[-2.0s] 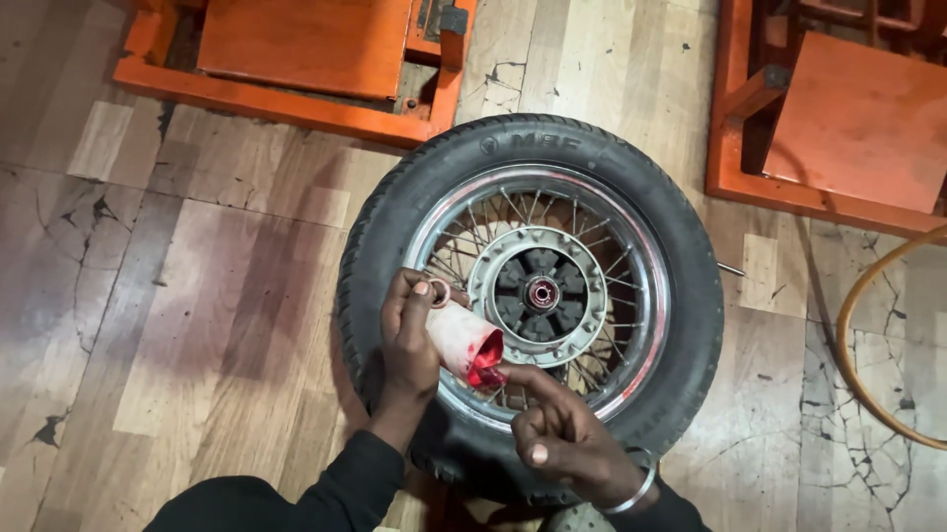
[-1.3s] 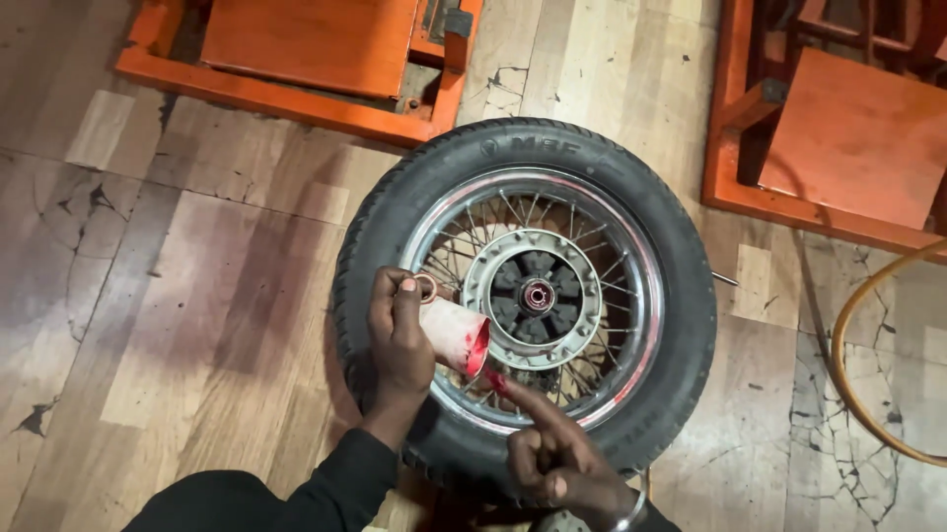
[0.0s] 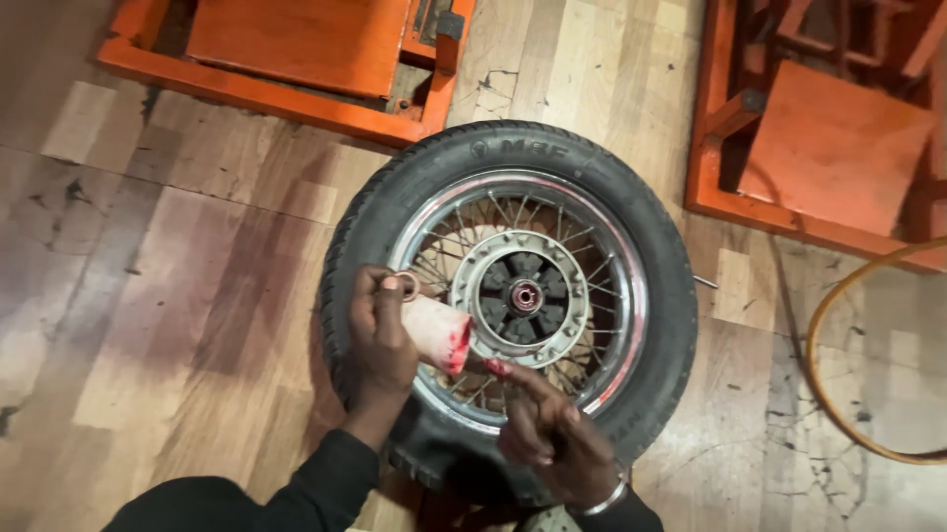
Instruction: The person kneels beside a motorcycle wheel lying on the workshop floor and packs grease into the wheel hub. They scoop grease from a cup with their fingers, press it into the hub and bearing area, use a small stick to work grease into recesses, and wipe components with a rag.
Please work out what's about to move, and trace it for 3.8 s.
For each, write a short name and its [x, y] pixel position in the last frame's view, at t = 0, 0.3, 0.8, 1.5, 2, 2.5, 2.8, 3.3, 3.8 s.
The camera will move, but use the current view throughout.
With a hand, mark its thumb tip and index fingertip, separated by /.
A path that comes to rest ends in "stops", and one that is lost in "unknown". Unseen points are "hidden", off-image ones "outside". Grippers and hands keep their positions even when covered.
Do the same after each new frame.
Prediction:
white cup of red grease: [436, 332] [443, 334] [446, 332] [444, 327] [449, 326] [456, 329] [449, 335] stops
small bearing seal ring: [404, 287] [411, 285] [414, 283] [411, 278] [418, 278] [427, 281] [418, 288] stops
left hand: [391, 278]/[404, 289] [397, 277]/[409, 290] [400, 275]/[410, 289] [396, 269]/[409, 282] [405, 271]/[417, 282] [413, 271]/[426, 284] [404, 278]/[419, 290] stops
right hand: [580, 403]/[493, 369] [540, 338]/[542, 283] [537, 325]/[525, 278] [541, 329]/[525, 282] [539, 325]/[519, 281] [510, 328]/[531, 297] [524, 328]/[539, 291] [550, 337]/[532, 306] [536, 323]/[548, 271]

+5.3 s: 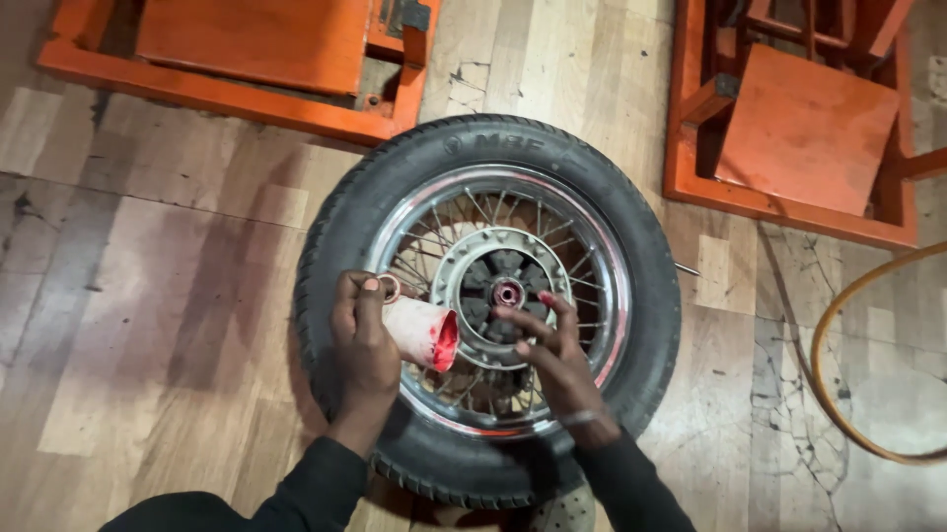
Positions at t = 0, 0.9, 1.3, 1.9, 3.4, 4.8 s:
white cup of red grease: [423, 334] [419, 335] [421, 334] [412, 330] [733, 366] [733, 366]
small bearing seal ring: [385, 288] [384, 290] [385, 282] [372, 283] [451, 304] [458, 317]
left hand: [369, 281]/[385, 292] [366, 285]/[382, 294] [370, 275]/[380, 287] [360, 278]/[375, 281] [445, 300]/[446, 313] [453, 311]/[454, 320]
right hand: [520, 348]/[537, 297] [500, 436]/[453, 345] [454, 499]/[448, 365] [510, 464]/[453, 379] [492, 340]/[497, 288] [617, 457]/[675, 444]

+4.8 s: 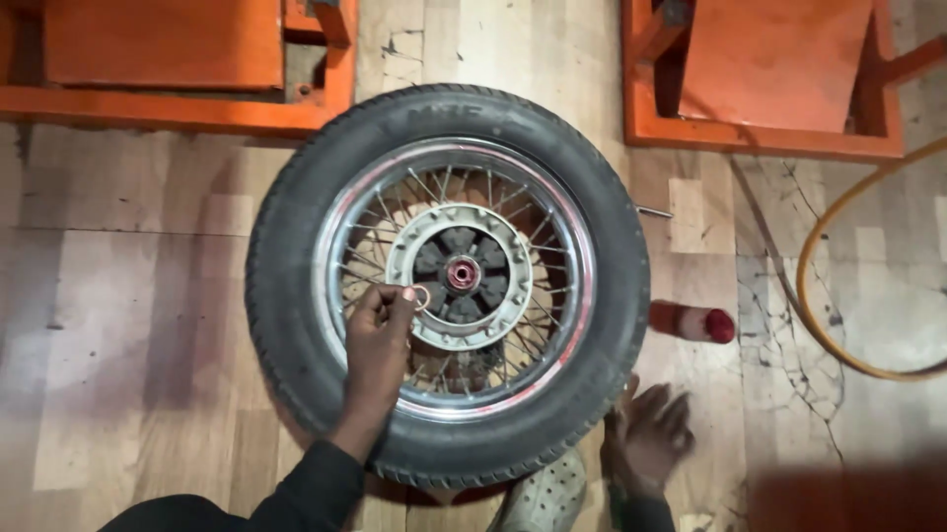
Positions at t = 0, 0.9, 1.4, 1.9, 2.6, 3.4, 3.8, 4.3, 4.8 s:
small bearing seal ring: [417, 297] [449, 278] [452, 277] [450, 283] [456, 271] stops
dirty grey rag: hidden [454, 391] [467, 374] stops
thin yellow screwdriver with green handle: [588, 473] [588, 473] hidden hidden [477, 303] [478, 301] [480, 308] [480, 304] [478, 298]
left hand: [410, 292]/[414, 301] [445, 287]/[443, 274] [436, 308]/[439, 275] [422, 307]/[438, 277] [432, 302]/[444, 263] [437, 300]/[449, 271] [439, 298]/[445, 274] [432, 303]/[448, 277] [436, 306]/[446, 279]
right hand: [613, 409]/[670, 388] [466, 422]/[481, 406] [599, 472]/[627, 460] unknown

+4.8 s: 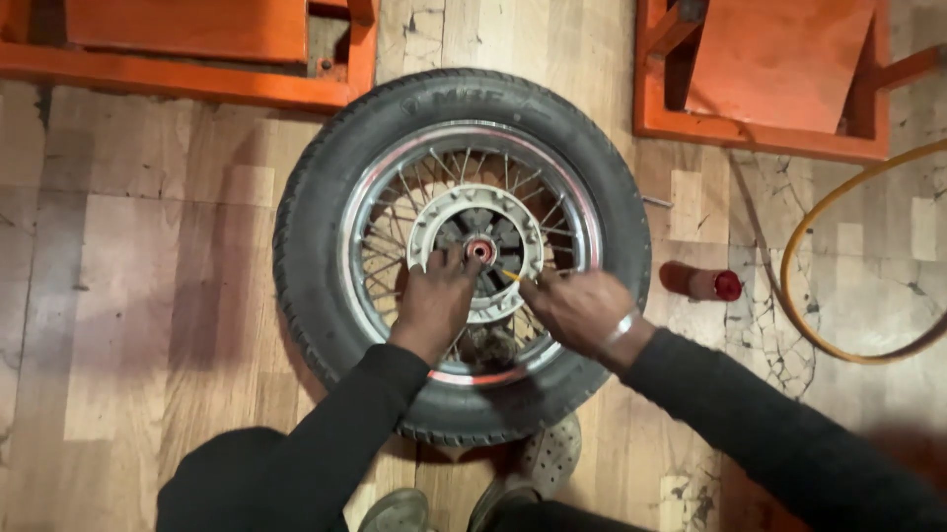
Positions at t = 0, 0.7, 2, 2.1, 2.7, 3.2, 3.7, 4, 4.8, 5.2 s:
dirty grey rag: [487, 346] [487, 346] [487, 346] [487, 346] [487, 346] [487, 346] [487, 346] [482, 359] [452, 253] [450, 350]
thin yellow screwdriver with green handle: [518, 278] [511, 297] [520, 292] [518, 285] [513, 276] [511, 286] [511, 314] [641, 390] hidden hidden
left hand: [456, 284]/[467, 258] [447, 303]/[474, 262] [456, 283]/[478, 253] [457, 281]/[480, 249] [433, 250]/[439, 207] [425, 246]/[418, 205] [428, 281]/[421, 261] [471, 351]/[478, 337] [419, 309]/[413, 301] [408, 290]/[409, 291]
right hand: [543, 302]/[530, 282] [546, 349]/[526, 302] [537, 323]/[534, 307] [538, 320]/[534, 309] [533, 296]/[530, 288] [528, 302]/[520, 294] [529, 331]/[519, 306] [625, 396]/[636, 379] [467, 253]/[453, 239] [459, 302]/[463, 301]

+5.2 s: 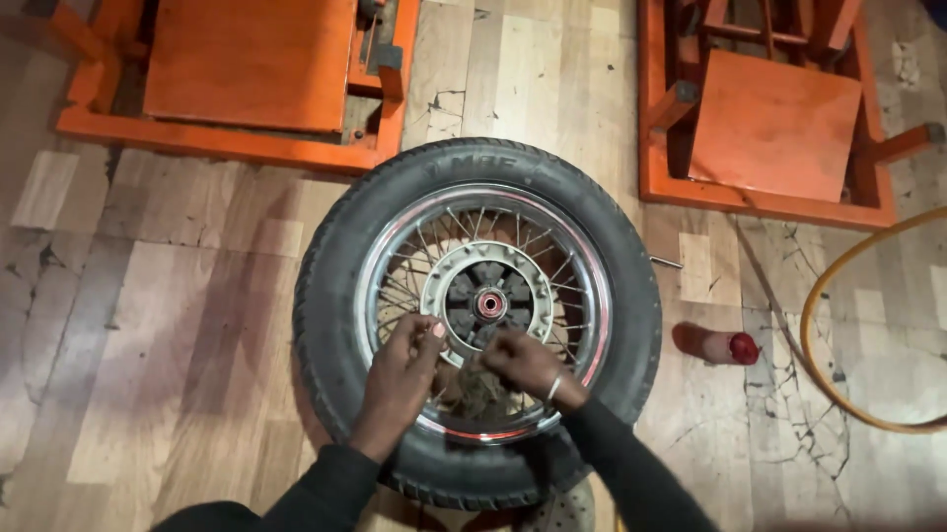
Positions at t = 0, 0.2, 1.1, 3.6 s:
dirty grey rag: [478, 387] [486, 308] [522, 277] [837, 421]
spoked motorcycle wheel with black tyre: [487, 306] [487, 306] [487, 306] [758, 329]
left hand: [441, 324]/[441, 328] [447, 325]/[446, 332] [447, 319]/[445, 327] [777, 346]/[795, 316]
right hand: [487, 345]/[490, 345] [491, 318]/[489, 298] [530, 294]/[523, 269] outside/[635, 478]

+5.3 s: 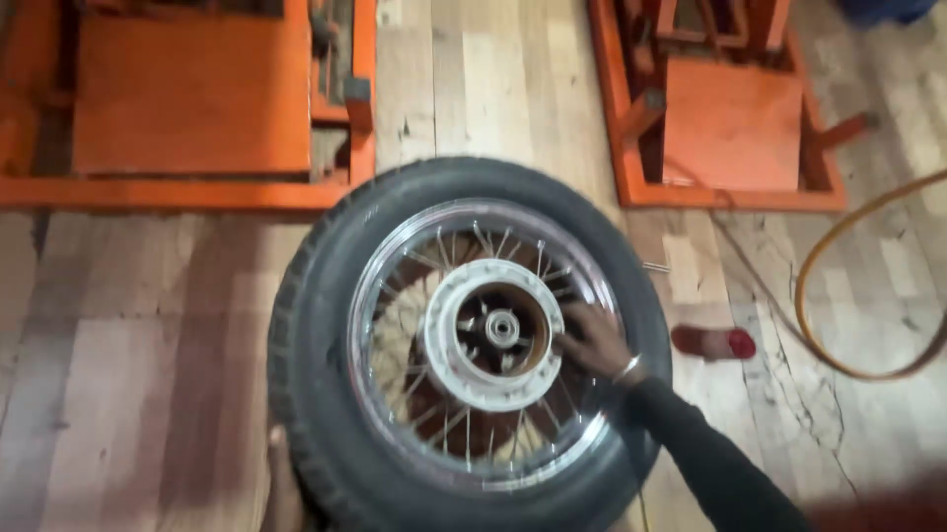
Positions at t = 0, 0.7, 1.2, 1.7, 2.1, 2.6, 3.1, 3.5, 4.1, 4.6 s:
dirty grey rag: hidden [552, 458] [483, 366] [496, 395] [487, 363] [484, 377] [488, 375] [482, 374] [478, 381] [483, 389]
thin yellow screwdriver with green handle: hidden outside outside outside outside [635, 459] [636, 418] [591, 437] [585, 448] [559, 455]
spoked motorcycle wheel with black tyre: [485, 334] [511, 378] stops
right hand: [556, 349]/[557, 324] [551, 470]/[558, 460] [686, 503]/[678, 489] outside [650, 524]/[648, 486] [603, 451]/[588, 416] [621, 392]/[595, 372] [556, 479]/[548, 429] [559, 480]/[553, 442] [543, 492]/[533, 432]

